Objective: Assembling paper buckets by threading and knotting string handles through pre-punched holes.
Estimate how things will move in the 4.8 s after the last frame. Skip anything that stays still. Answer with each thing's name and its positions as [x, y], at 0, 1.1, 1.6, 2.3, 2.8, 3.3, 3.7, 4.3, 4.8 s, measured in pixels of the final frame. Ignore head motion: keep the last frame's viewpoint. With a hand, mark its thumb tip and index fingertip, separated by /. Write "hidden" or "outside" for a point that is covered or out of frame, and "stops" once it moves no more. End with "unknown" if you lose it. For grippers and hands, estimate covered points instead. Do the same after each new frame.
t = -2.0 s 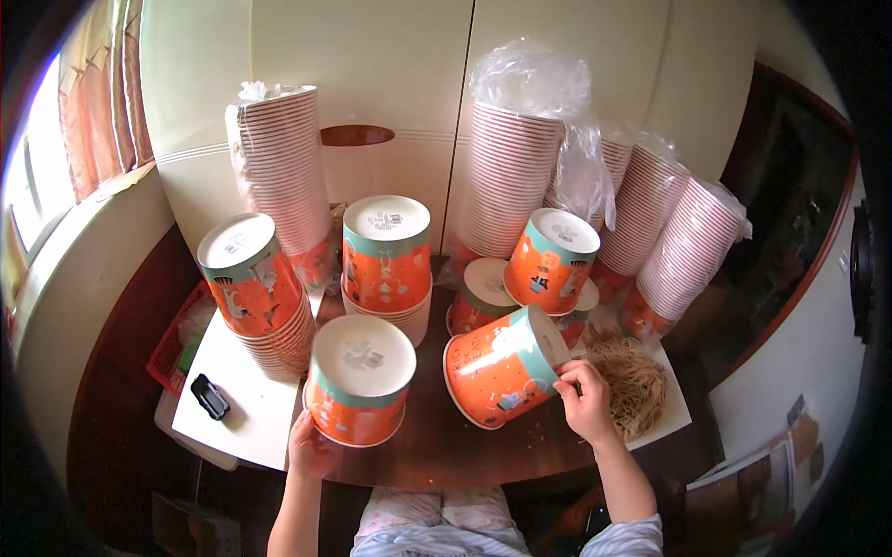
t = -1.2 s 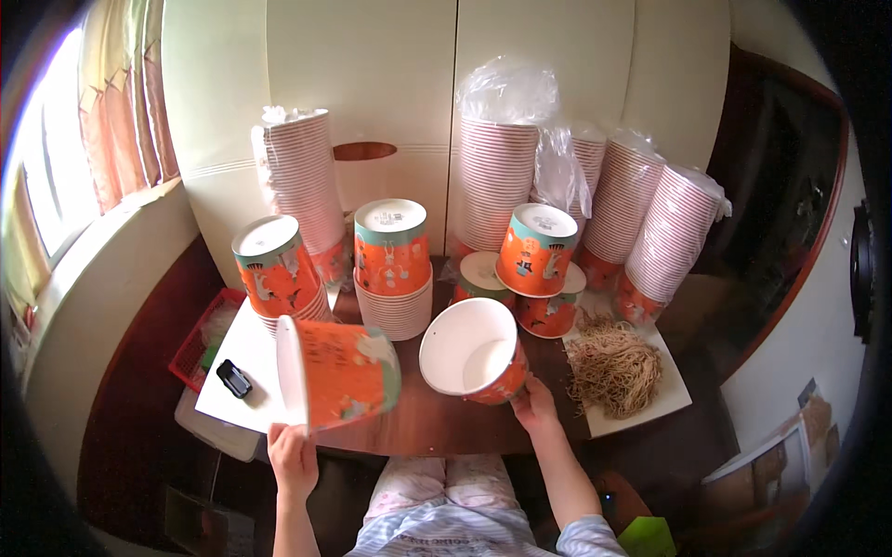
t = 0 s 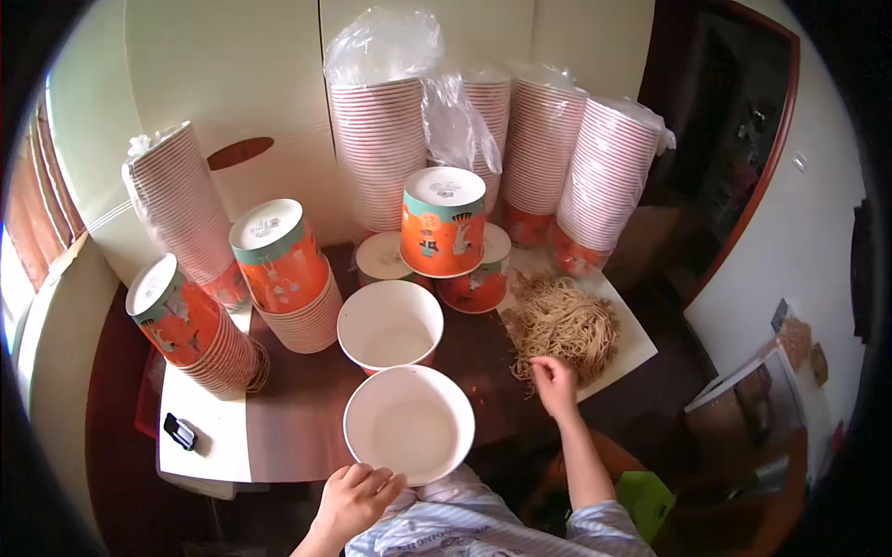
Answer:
orange paper bucket: [408, 423] [367, 425] [368, 429] [368, 429] [368, 429] [364, 433] [383, 436] [420, 433] [420, 433]
piece of tan string: hidden hidden hidden [495, 275] [357, 388] [361, 450] [356, 486] [368, 479] [376, 474]
left hand: [388, 488]/[400, 481] [365, 502]/[355, 477] [342, 482]/[323, 460] [338, 480]/[323, 457] [324, 454]/[301, 430] [345, 464]/[345, 475] [335, 467]/[325, 471] [356, 463]/[347, 449] [354, 481]/[373, 481]
right hand: [534, 365]/[533, 361] [525, 318]/[524, 317] [535, 311]/[535, 309] [515, 272]/[514, 275] [375, 379]/[374, 375] [353, 448]/[354, 445] [360, 487]/[362, 483] [386, 471]/[384, 461] [386, 477]/[384, 471]

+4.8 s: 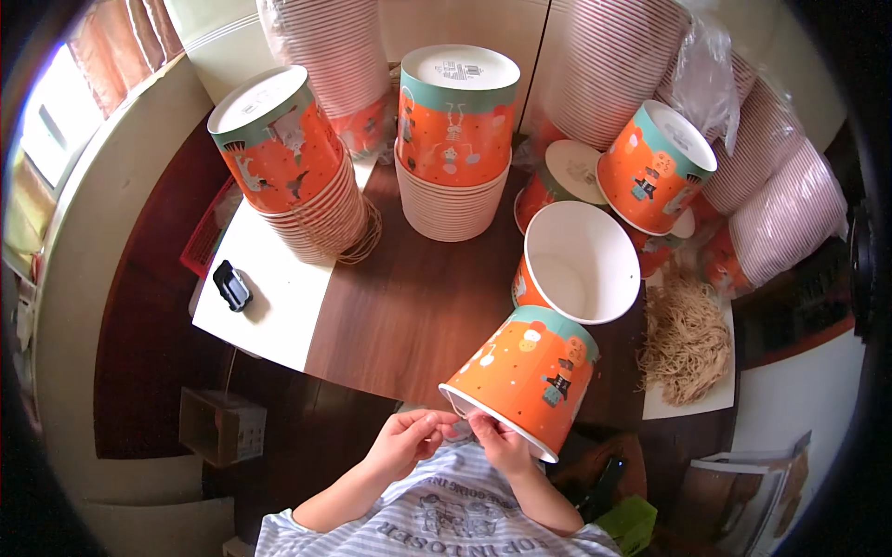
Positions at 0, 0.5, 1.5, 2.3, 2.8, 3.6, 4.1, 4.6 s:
left hand: [433, 414]/[452, 419] [448, 414]/[451, 416] [449, 414]/[448, 411] [436, 391]/[430, 380] [435, 393]/[432, 382] [438, 396]/[434, 384] [433, 390]/[442, 375] [428, 417]/[435, 407]
right hand: [469, 421]/[468, 411] [468, 425]/[463, 420] [453, 419]/[456, 410] [468, 390]/[471, 382] [460, 391]/[461, 384] [462, 389]/[463, 382] [460, 385]/[463, 379] [448, 415]/[452, 410]

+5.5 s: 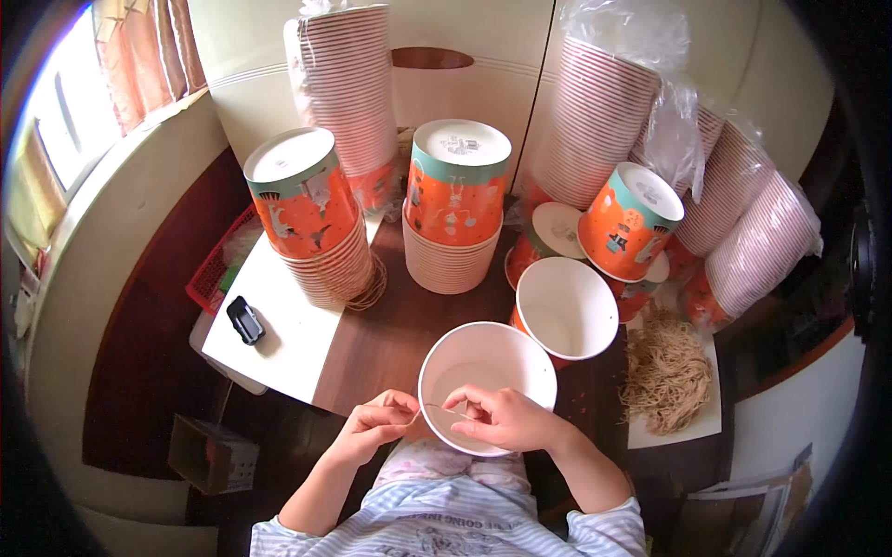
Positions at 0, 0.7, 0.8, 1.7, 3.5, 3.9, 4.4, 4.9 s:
piece of tan string: [440, 408] [442, 406] [453, 414] [456, 394] [441, 401] stops
left hand: [400, 432]/[410, 433] [408, 389]/[417, 391] [445, 390]/[457, 388] [443, 402]/[450, 405] [431, 417]/[428, 401] [425, 401]/[424, 391] [429, 406]/[433, 398] [427, 406]/[427, 391]
right hand: [456, 430]/[449, 406] [469, 446]/[461, 420] [477, 447]/[468, 426] [459, 416]/[460, 401] [447, 401]/[454, 396] stops

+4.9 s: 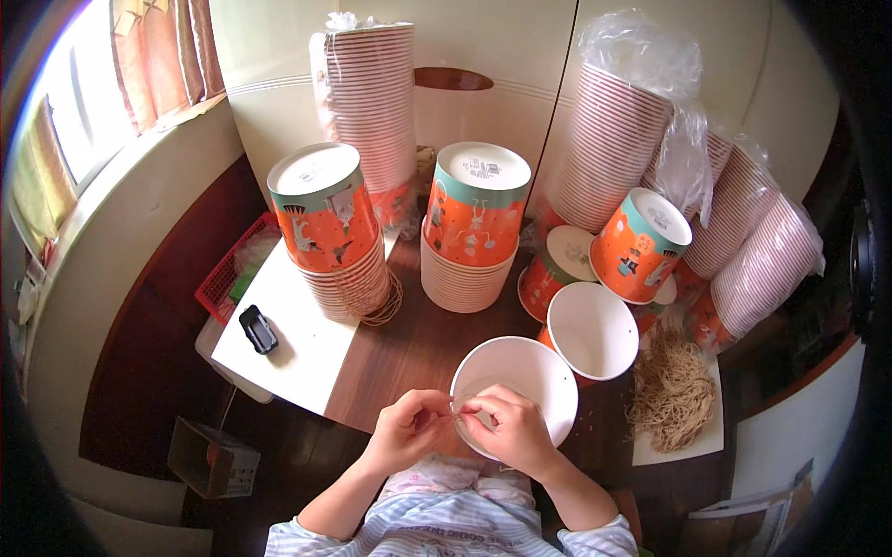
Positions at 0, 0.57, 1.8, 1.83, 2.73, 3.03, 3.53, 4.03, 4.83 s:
orange paper bucket: [514, 398] [511, 399] [513, 399] [512, 399] [510, 398] [508, 399] [495, 403] stops
piece of tan string: [457, 412] [467, 420] [462, 421] [460, 420] [439, 412] [438, 411] [434, 452] [435, 460] [447, 462]
left hand: [442, 420]/[442, 406] [437, 419]/[437, 399] [444, 419]/[446, 411] [443, 416]/[444, 409] [416, 391]/[414, 395] [417, 388]/[415, 389] [404, 414]/[407, 409] [427, 473]/[433, 468] [445, 450]/[447, 449]
right hand: [465, 416]/[468, 410] [479, 421]/[487, 404] [466, 416]/[471, 412] [466, 417]/[469, 413] [465, 431]/[466, 428] [464, 437]/[467, 435] [443, 501]/[439, 485] [424, 488]/[424, 484] [437, 493]/[440, 492]

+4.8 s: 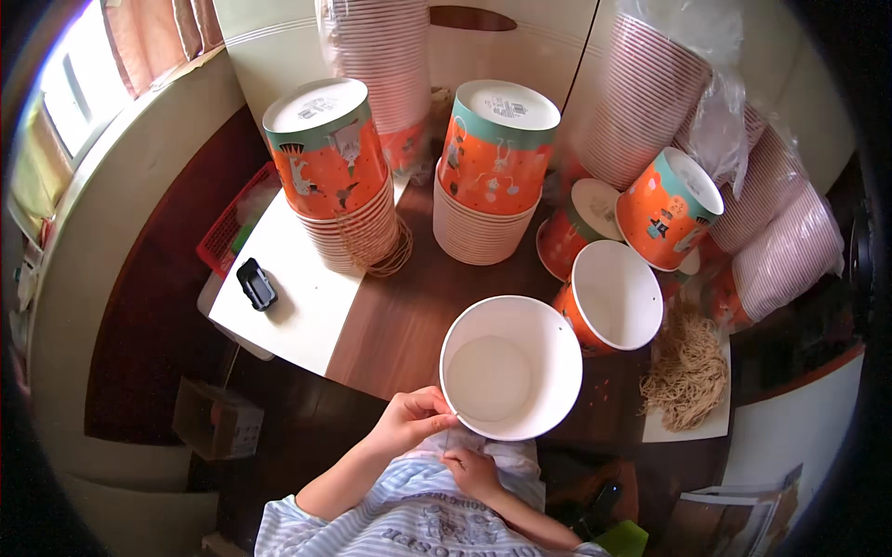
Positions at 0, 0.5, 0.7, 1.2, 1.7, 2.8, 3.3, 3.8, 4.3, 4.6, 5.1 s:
orange paper bucket: [510, 368] [518, 351] [518, 350] [524, 346] [511, 343] [510, 381] stops
piece of tan string: [454, 429] [455, 429] [457, 431] [461, 422] [492, 427] [583, 389] [484, 366] [457, 367] [445, 362] stops
left hand: [455, 418]/[457, 417] [467, 399]/[468, 403] [467, 398]/[468, 403] [469, 392]/[465, 397] [438, 358]/[441, 350] [547, 391]/[557, 360] [449, 370]/[460, 359] [423, 359]/[432, 343] [422, 372]/[434, 352] [424, 372]/[436, 352] [424, 371]/[428, 360]
right hand: [442, 459]/[445, 458] [447, 456]/[448, 456] [446, 459]/[449, 459] [450, 459]/[455, 453] [530, 478]/[539, 477] [692, 426]/[636, 419] [503, 368]/[486, 342] [463, 370]/[470, 370] [456, 367]/[457, 364] [454, 371]/[453, 368] [450, 368]/[448, 365]

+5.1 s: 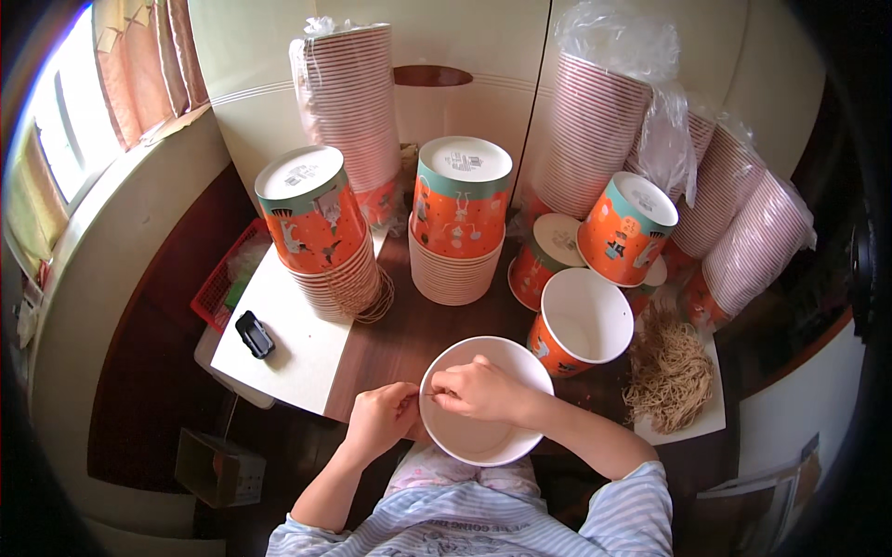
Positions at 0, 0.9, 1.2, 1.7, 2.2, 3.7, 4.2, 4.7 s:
orange paper bucket: [486, 401] [490, 393] [485, 375] stops
piece of tan string: [428, 395] [423, 399] [449, 410] [463, 399] [452, 398] [437, 415] stops
left hand: [413, 402]/[417, 392] [382, 367]/[376, 376] [407, 376]/[417, 369] [455, 406]/[454, 397] [434, 407]/[436, 401] [423, 441]/[436, 442] [418, 405]/[424, 404] [427, 415]/[426, 408]
right hand: [437, 397]/[435, 394] [454, 450]/[445, 422] [486, 437]/[474, 418] [488, 402]/[473, 398] [466, 411]/[468, 405] [443, 417]/[451, 407] stops

